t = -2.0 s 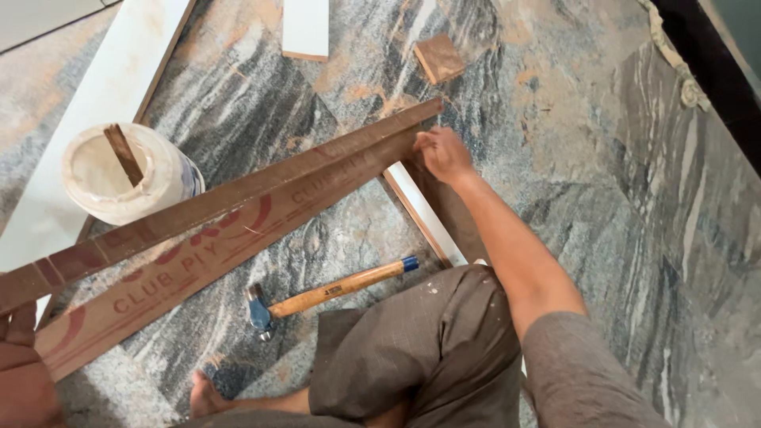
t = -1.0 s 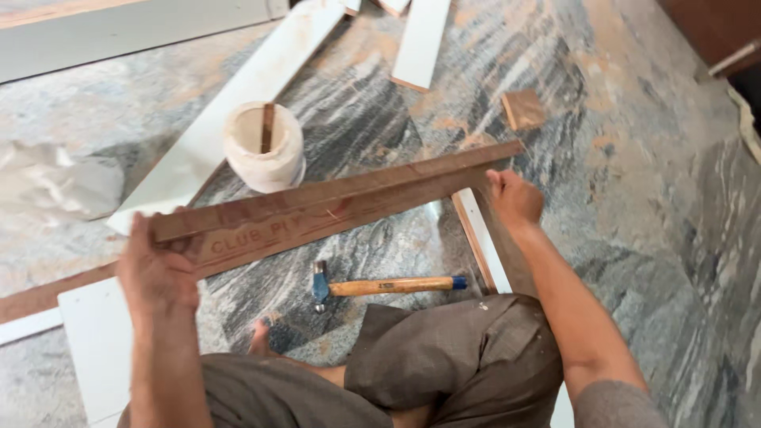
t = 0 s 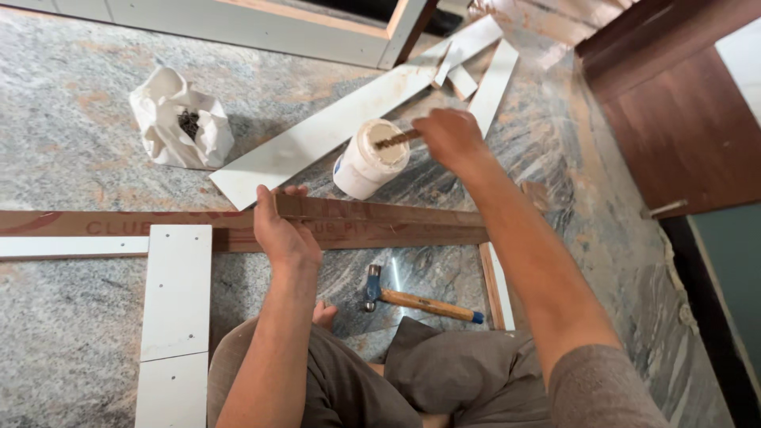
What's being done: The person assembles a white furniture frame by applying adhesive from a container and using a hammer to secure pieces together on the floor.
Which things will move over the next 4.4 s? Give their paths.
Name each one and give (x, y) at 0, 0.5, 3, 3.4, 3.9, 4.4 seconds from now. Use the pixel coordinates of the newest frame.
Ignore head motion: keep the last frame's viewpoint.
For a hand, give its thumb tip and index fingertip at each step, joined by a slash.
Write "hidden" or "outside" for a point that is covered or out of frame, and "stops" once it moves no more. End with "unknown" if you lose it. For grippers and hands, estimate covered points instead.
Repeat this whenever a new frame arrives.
long plywood strip with one white face: (386, 214) (402, 218) (382, 209) (380, 206) (404, 207) (416, 212)
wooden glue spreader stick: (402, 138) (423, 151) (533, 239) (520, 236) (500, 234) (466, 237)
left hand: (257, 192)/(276, 190) (251, 189)/(278, 184) (239, 201)/(250, 199) (238, 190)/(250, 185) (244, 186)/(271, 183) (251, 184)/(285, 181)
right hand: (426, 134)/(419, 131) (457, 169)/(455, 161) (551, 257)/(557, 251) (544, 254)/(548, 245) (527, 262)/(525, 252) (493, 270)/(495, 258)

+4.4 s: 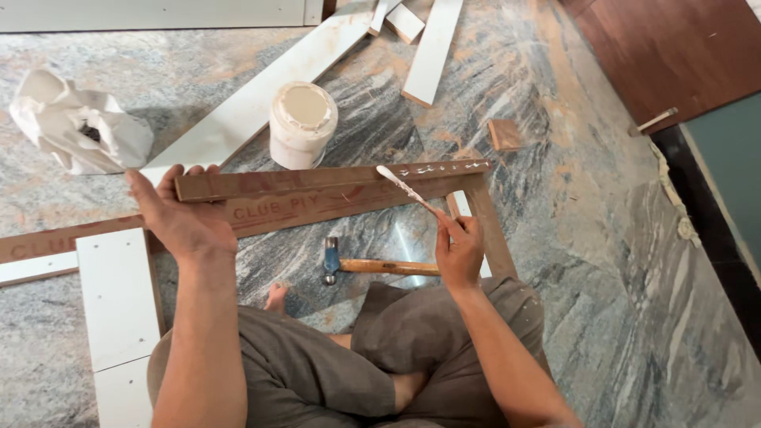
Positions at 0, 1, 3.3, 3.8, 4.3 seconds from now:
long plywood strip with one white face: (335, 177) (346, 180) hidden hidden (280, 190)
wooden glue spreader stick: (413, 194) (308, 205) (456, 191) (441, 190) (414, 201)
right hand: (439, 223)/(439, 211) (353, 245)/(342, 230) (452, 211)/(455, 207) (437, 209)/(443, 204) (410, 229)/(420, 216)

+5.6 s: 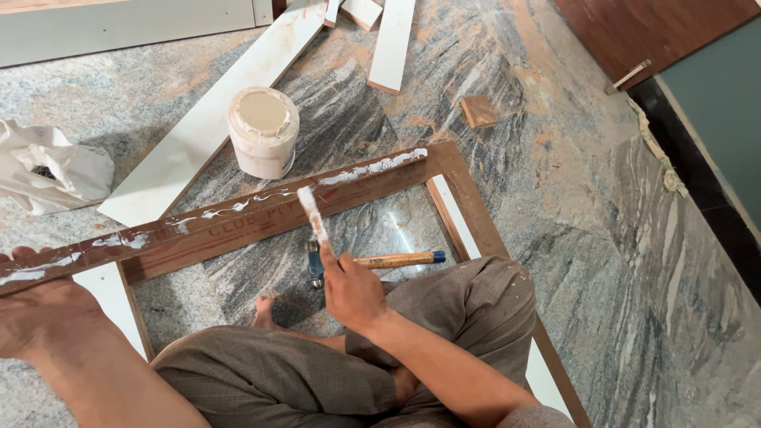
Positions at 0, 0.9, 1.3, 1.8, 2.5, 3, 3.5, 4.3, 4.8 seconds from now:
wooden glue spreader stick: (315, 221) (324, 213) (304, 219) (295, 229) (309, 156) (316, 115) (369, 180) (263, 234) (174, 272)
right hand: (330, 275)/(326, 242) (345, 249)/(343, 228) (329, 266)/(319, 243) (339, 273)/(322, 240) (275, 118)/(273, 117) (351, 118)/(345, 118) (401, 198)/(396, 192) (301, 276)/(292, 258) (237, 304)/(215, 290)

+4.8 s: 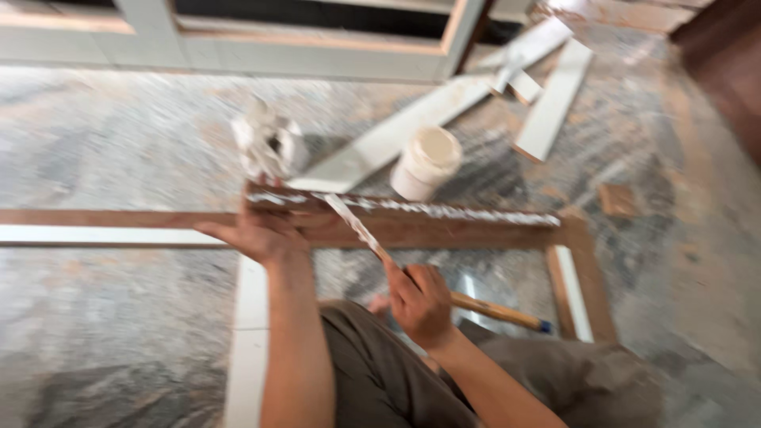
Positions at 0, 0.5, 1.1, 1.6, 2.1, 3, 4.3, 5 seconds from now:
long plywood strip with one white face: (402, 209) (404, 202) (401, 203) (398, 201) (392, 202) (390, 202) (400, 202) (380, 200)
wooden glue spreader stick: (360, 231) (294, 217) (368, 230) (349, 233) (452, 157) (481, 162) (316, 213) (471, 231)
right hand: (391, 274)/(385, 255) (333, 259)/(322, 240) (382, 281)/(378, 263) (371, 282)/(365, 264) (464, 169)/(458, 167) (515, 167)/(506, 169) (348, 263)/(345, 247) (472, 278)/(477, 258)

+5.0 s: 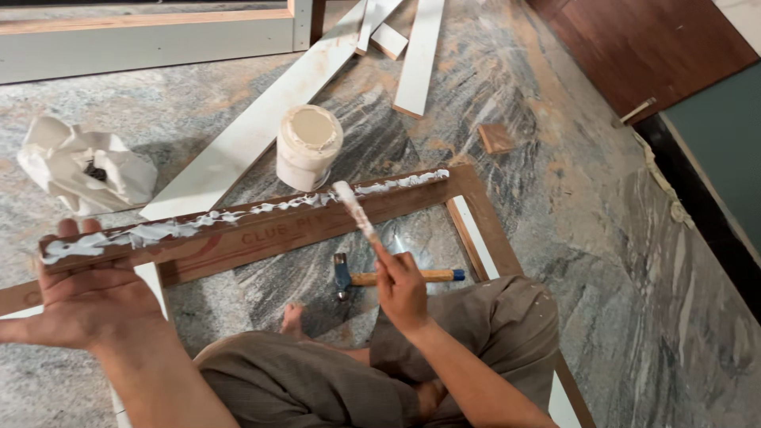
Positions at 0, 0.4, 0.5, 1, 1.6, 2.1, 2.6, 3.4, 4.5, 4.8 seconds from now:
long plywood strip with one white face: (256, 210) (252, 211) (258, 212) (281, 204) (260, 211) (258, 215) (256, 215) (274, 219) (343, 191) (332, 184)
wooden glue spreader stick: (360, 219) (388, 216) (380, 217) (410, 210) (385, 211) (404, 193) (389, 165) (322, 119) stops
left hand: outside/(61, 242) (3, 312)/(40, 245) (11, 305)/(41, 243) (80, 280)/(109, 247) (34, 293)/(57, 246) (33, 300)/(56, 248) outside/(44, 250) outside/(46, 260) outside outside
right hand: (376, 265)/(375, 244) (393, 257)/(396, 236) (387, 261)/(387, 240) (416, 254)/(413, 240) (395, 253)/(394, 231) (400, 237)/(400, 215) (418, 218)/(414, 195) (389, 144)/(388, 145) (391, 175)/(392, 178) (391, 171)/(388, 170)

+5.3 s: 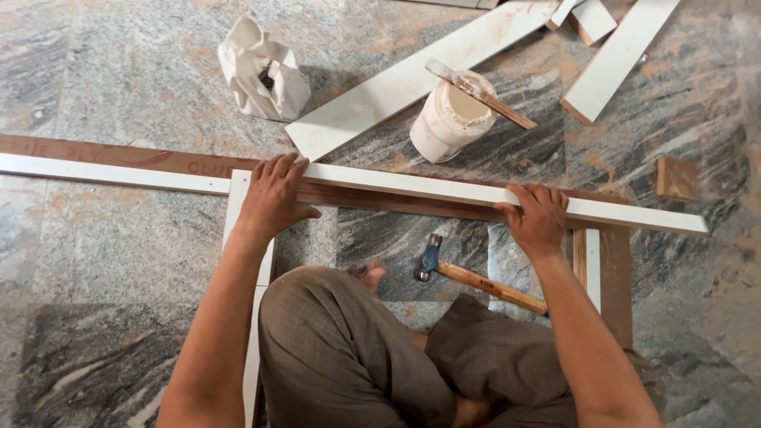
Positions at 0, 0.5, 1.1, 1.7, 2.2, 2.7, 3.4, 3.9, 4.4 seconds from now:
long plywood strip with one white face: (482, 195) (447, 200) (439, 206) (437, 208) (437, 207) (420, 205) (443, 206) (445, 200) (445, 200)
left hand: (315, 215)/(303, 156) (296, 203)/(303, 175) (280, 208)/(272, 187) (284, 208)/(272, 189) (278, 209)/(273, 190) (293, 206)/(289, 180) (291, 204)/(287, 180) (271, 107)/(268, 99) (268, 87)/(264, 83)
right hand: (496, 204)/(510, 187) (473, 211)/(489, 192) (465, 216)/(480, 195) (463, 219)/(478, 197) (470, 224)/(477, 199) (476, 221)/(477, 199) (474, 221)/(474, 195) (503, 261)/(523, 232) (486, 256)/(503, 230)

